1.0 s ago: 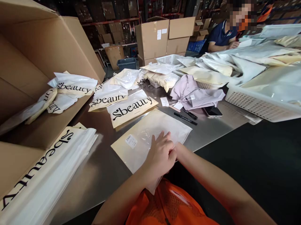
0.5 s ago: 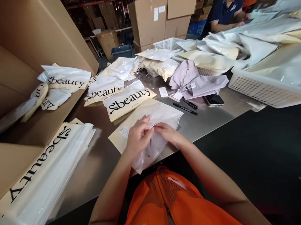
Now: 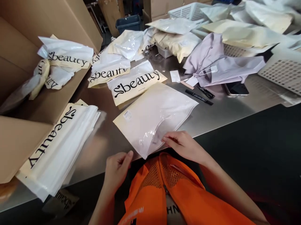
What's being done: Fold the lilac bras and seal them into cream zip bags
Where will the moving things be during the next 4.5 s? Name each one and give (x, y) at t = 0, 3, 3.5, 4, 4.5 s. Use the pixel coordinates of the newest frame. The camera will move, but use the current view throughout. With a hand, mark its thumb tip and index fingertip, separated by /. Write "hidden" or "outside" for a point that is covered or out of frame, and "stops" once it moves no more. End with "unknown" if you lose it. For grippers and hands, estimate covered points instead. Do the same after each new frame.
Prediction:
cream zip bag with lilac bra: (155, 117) (259, 19) hidden hidden hidden
right hand: (163, 139)/(162, 146) outside (264, 27)/(259, 28) (187, 115)/(183, 110) (187, 113)/(185, 110)

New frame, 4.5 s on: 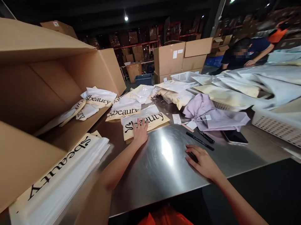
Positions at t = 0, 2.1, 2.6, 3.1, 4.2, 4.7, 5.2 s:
cream zip bag: (144, 123) (153, 157) (167, 151) (173, 162) (153, 157) (143, 152) (140, 168)
right hand: (187, 157)/(185, 153) (191, 154)/(190, 148) (175, 167)/(196, 151) (186, 158)/(197, 145) unknown

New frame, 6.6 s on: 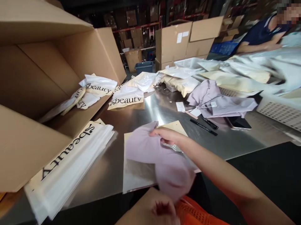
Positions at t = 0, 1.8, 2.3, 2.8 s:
lilac bra: (159, 157) (158, 126) (160, 148) (162, 146)
left hand: (182, 220)/(169, 224) (82, 144)/(79, 142) (81, 176)/(79, 180) (120, 142)/(124, 145)
right hand: (145, 133)/(150, 134) (212, 114)/(212, 114) unknown

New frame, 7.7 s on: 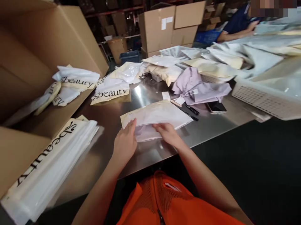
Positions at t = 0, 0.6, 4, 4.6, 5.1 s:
cream zip bag with lilac bra: (111, 91) (111, 91) (111, 91) (133, 95) (146, 128)
left hand: (131, 132)/(136, 120) (134, 150)/(138, 141) (121, 105)/(120, 104) (116, 76)/(116, 78) (157, 100)/(157, 99)
right hand: (157, 126)/(156, 128) (155, 140)/(158, 134) (168, 134)/(166, 132) (168, 127)/(167, 128) (179, 125)/(174, 126)

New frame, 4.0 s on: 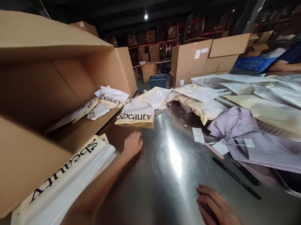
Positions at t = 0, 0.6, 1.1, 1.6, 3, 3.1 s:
cream zip bag with lilac bra: (135, 114) (158, 128) (166, 174) (167, 180) (195, 193) (190, 187)
left hand: (143, 139)/(143, 138) (147, 115)/(145, 115) (190, 151)/(189, 147) outside (192, 201)/(181, 197) (190, 203)/(180, 200)
right hand: (202, 207)/(198, 201) (203, 196)/(201, 194) (226, 207)/(213, 196) outside/(217, 220) (193, 219)/(183, 198) (185, 198)/(175, 183)

